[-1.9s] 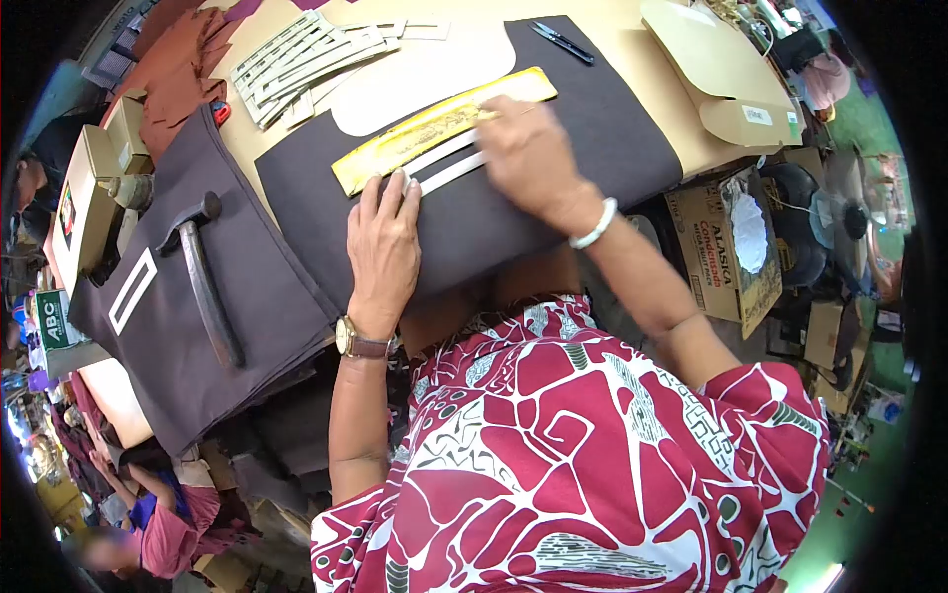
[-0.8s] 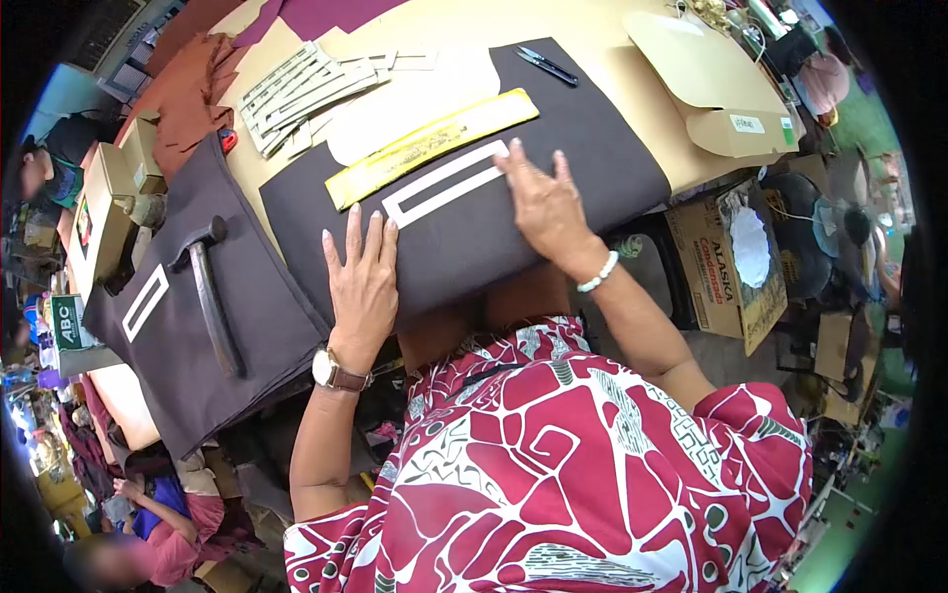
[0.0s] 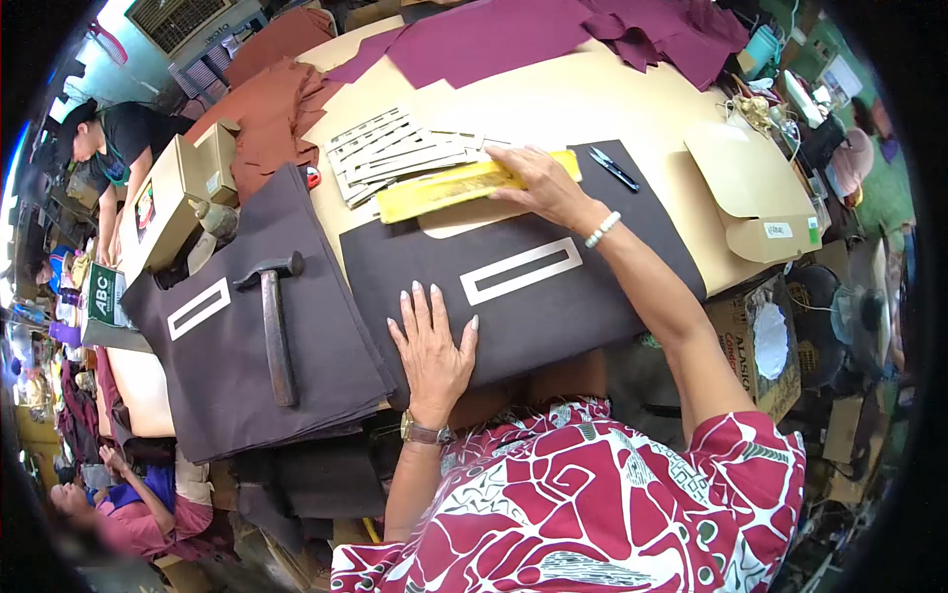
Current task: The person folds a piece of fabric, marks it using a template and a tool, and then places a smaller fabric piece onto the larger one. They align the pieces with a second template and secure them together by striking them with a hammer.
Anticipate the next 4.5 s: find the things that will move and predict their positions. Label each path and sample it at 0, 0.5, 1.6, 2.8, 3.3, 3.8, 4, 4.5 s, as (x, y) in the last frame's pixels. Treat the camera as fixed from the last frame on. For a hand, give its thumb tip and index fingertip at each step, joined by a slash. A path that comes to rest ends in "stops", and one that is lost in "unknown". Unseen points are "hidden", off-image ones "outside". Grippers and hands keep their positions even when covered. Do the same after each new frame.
yellow ruler: (477, 181) (447, 168) stops
black thread snips: (615, 169) (613, 169) (485, 168) stops
dark fabric panel with white rectangular frame: (526, 296) (522, 293) (532, 307) (267, 333) (271, 331) (270, 333) (264, 338) (264, 338)
hammer: (274, 323) (274, 323) (274, 323) hidden hidden (390, 267) (416, 217) (285, 328)
left hand: (471, 323)/(432, 290) (471, 321)/(431, 287) (416, 311)/(415, 281) (226, 280)/(200, 271) (243, 272)/(220, 264) (246, 272)/(216, 258) (307, 311)/(270, 281) (328, 442)/(298, 457)
right hand: (495, 195)/(489, 147) (614, 175)/(622, 169) (663, 218)/(667, 220) (337, 198)/(336, 194) (304, 262)/(296, 249) (409, 211)/(381, 198) (435, 172)/(417, 155) (290, 282)/(272, 263)

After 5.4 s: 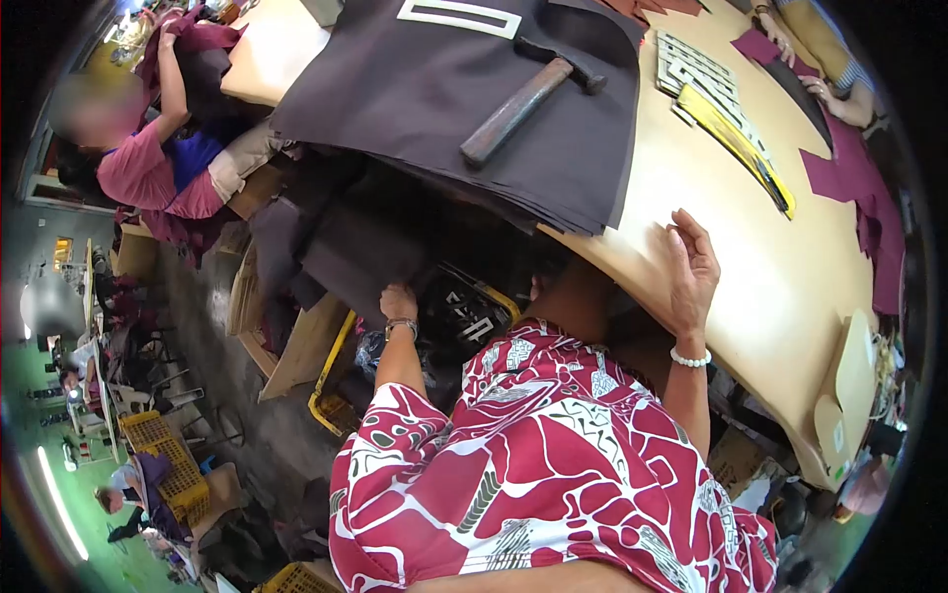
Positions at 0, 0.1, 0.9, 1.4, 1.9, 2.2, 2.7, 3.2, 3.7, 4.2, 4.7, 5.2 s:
yellow ruler: (739, 144) (739, 144) (739, 144) (739, 144) (739, 144) (739, 144) (739, 144) (739, 144) (739, 144) (739, 144) (774, 180) (826, 303)
black thread snips: (773, 181) (773, 181) (773, 181) (773, 181) (773, 181) (773, 181) (773, 181) (773, 181) (773, 181) (776, 191) (778, 200) (801, 268)
plain dark fabric panel: (355, 255) (358, 253) (689, 266) (713, 230) (799, 242) (846, 253) (780, 270) (737, 253) (717, 257) (734, 252) (685, 237) (693, 238)
left hand: (410, 285)/(403, 290) (411, 282)/(404, 287) (765, 183)/(756, 173) (758, 122)/(747, 112) unknown
right hand: (674, 234)/(678, 214) (672, 234)/(677, 214) (762, 198)/(752, 153) (790, 164)/(783, 161) unknown

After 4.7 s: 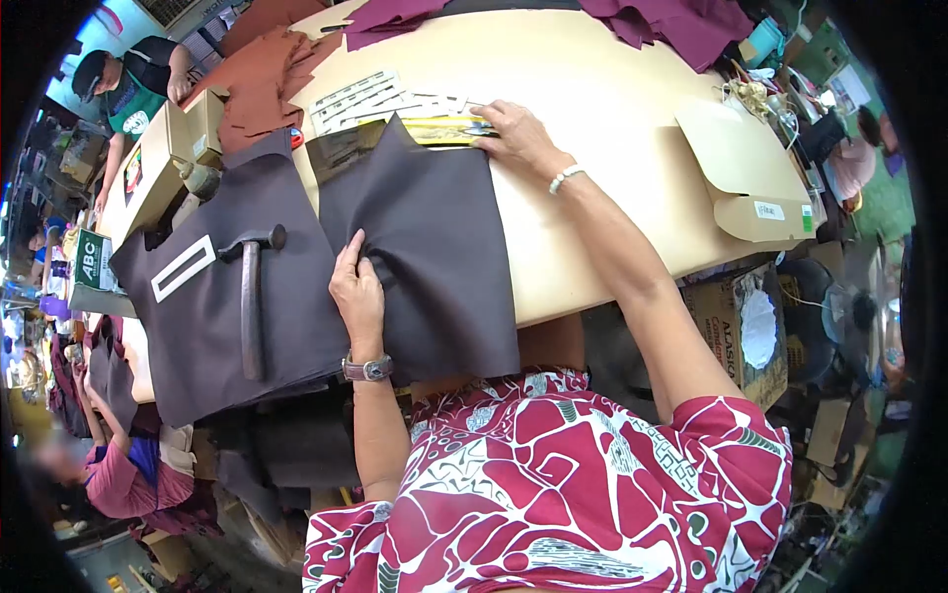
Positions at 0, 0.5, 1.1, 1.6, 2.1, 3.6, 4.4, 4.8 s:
yellow ruler: (441, 130) (612, 141) stops
black thread snips: (477, 129) (557, 146) (642, 174) stops
plain dark fabric panel: (422, 259) (422, 260) (418, 248) (429, 247) (465, 201) (463, 204) (468, 225) (467, 224)
pile of white slotted strips: (378, 107) (378, 107) (353, 108) (340, 115) stops
left hand: (360, 258)/(359, 231) (373, 264)/(355, 242) (370, 262)/(357, 242) (374, 250)/(366, 226) (407, 182)/(403, 163) (404, 245)/(400, 210) (382, 157)/(376, 129) (374, 147)/(371, 119)
right hand: (477, 142)/(476, 113) (602, 150)/(613, 136) (465, 110)/(450, 85) (455, 169)/(478, 125) (506, 138)/(547, 108) (529, 195)/(552, 152) (510, 130)/(530, 104) (506, 130)/(521, 103)

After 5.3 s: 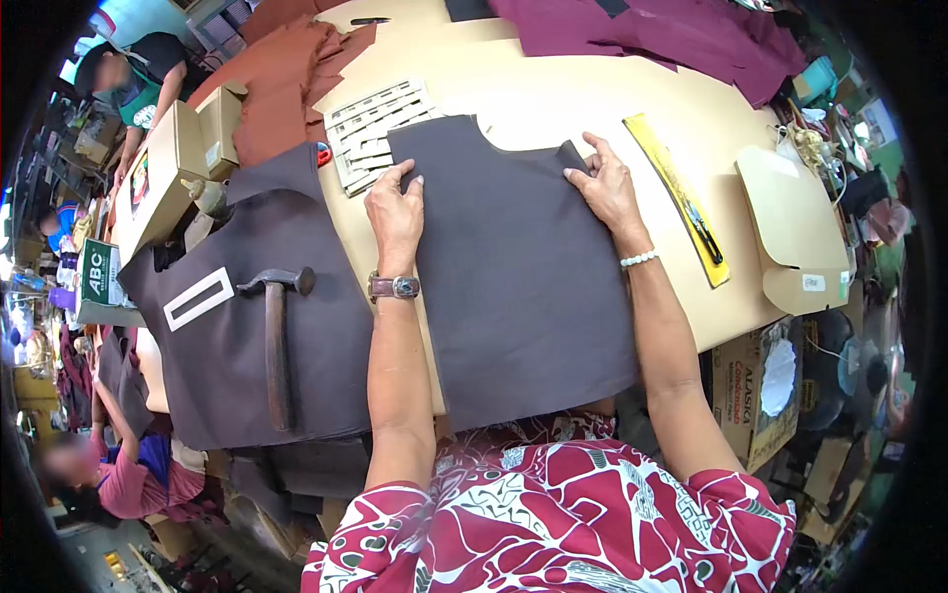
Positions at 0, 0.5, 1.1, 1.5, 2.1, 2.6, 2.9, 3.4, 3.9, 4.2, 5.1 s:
plain dark fabric panel: (521, 282) (526, 280) (526, 279) (525, 280) (525, 280) (525, 280) (523, 280) (525, 282) (520, 266) (525, 257) (523, 321)
left hand: (417, 182)/(409, 164) (421, 180)/(411, 161) (417, 170)/(415, 158) (415, 170)/(411, 158) (416, 173)/(413, 158) (415, 169)/(414, 155) (420, 170)/(417, 157) (424, 171)/(421, 156) (431, 184)/(407, 155) (452, 251)/(441, 218) (493, 401)/(498, 381)
right hand: (569, 174)/(587, 140) (573, 176)/(588, 140) (569, 169)/(589, 139) (564, 172)/(585, 141) (568, 174)/(585, 142) (565, 174)/(584, 142) (567, 172)/(587, 141) (565, 168)/(588, 138) (566, 153)/(586, 126) (569, 131)/(588, 102) (560, 395)/(549, 373)

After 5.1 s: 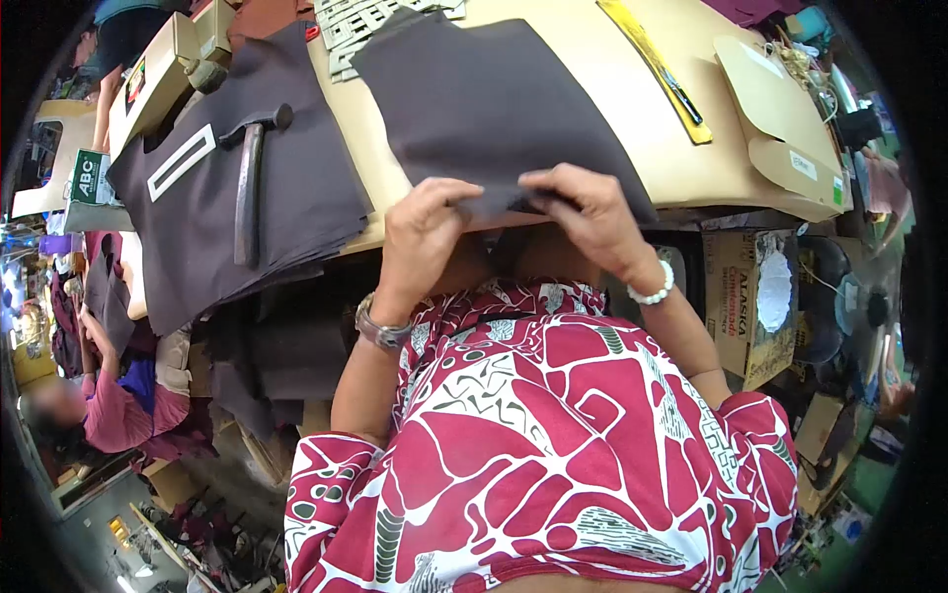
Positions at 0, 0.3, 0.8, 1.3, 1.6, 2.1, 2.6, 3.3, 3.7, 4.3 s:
plain dark fabric panel: (496, 119) (495, 96) (500, 86) (506, 89) (510, 87) (518, 85) (531, 87) (537, 82) (508, 31) hidden
left hand: (467, 212)/(472, 187) (501, 130)/(501, 114) (505, 86)/(512, 89) (509, 77)/(514, 78) (512, 72)/(519, 75) (490, 48)/(497, 46) (417, 33)/(427, 30) (421, 32)/(433, 31) outside unknown
right hand: (542, 206)/(527, 177) (552, 126)/(551, 84) (549, 98)/(556, 60) (554, 101)/(563, 50) (556, 100)/(569, 46) (578, 113)/(586, 53) (643, 100)/(646, 80) (674, 87)/(668, 84) outside unknown

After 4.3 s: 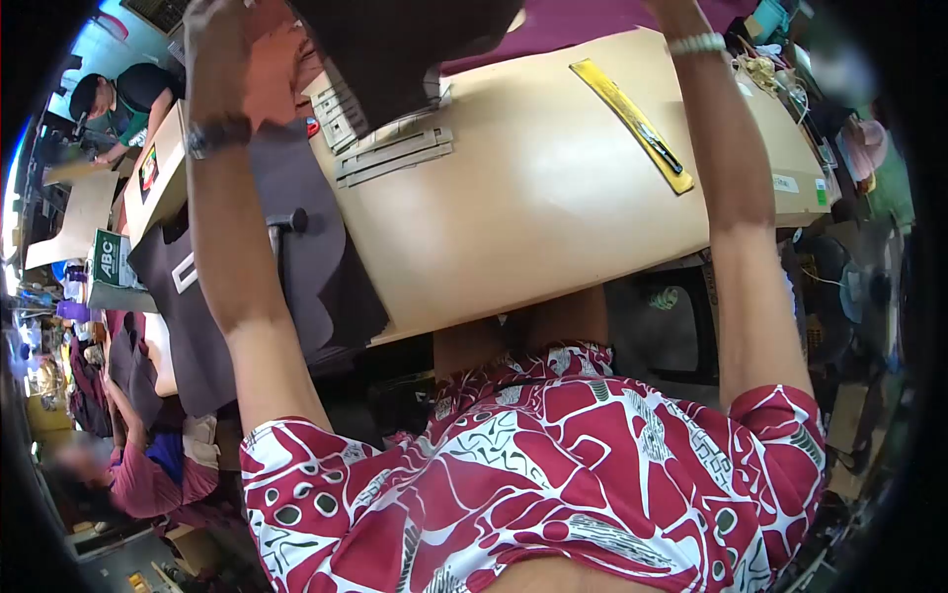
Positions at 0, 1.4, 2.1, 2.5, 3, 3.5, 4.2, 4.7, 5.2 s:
black thread snips: (661, 150) (661, 150) (661, 150) (661, 150) (661, 150) (638, 129) (552, 168) stops
plain dark fabric panel: hidden (474, 181) (477, 194) (477, 260) (495, 247) (487, 241) (489, 246) stops

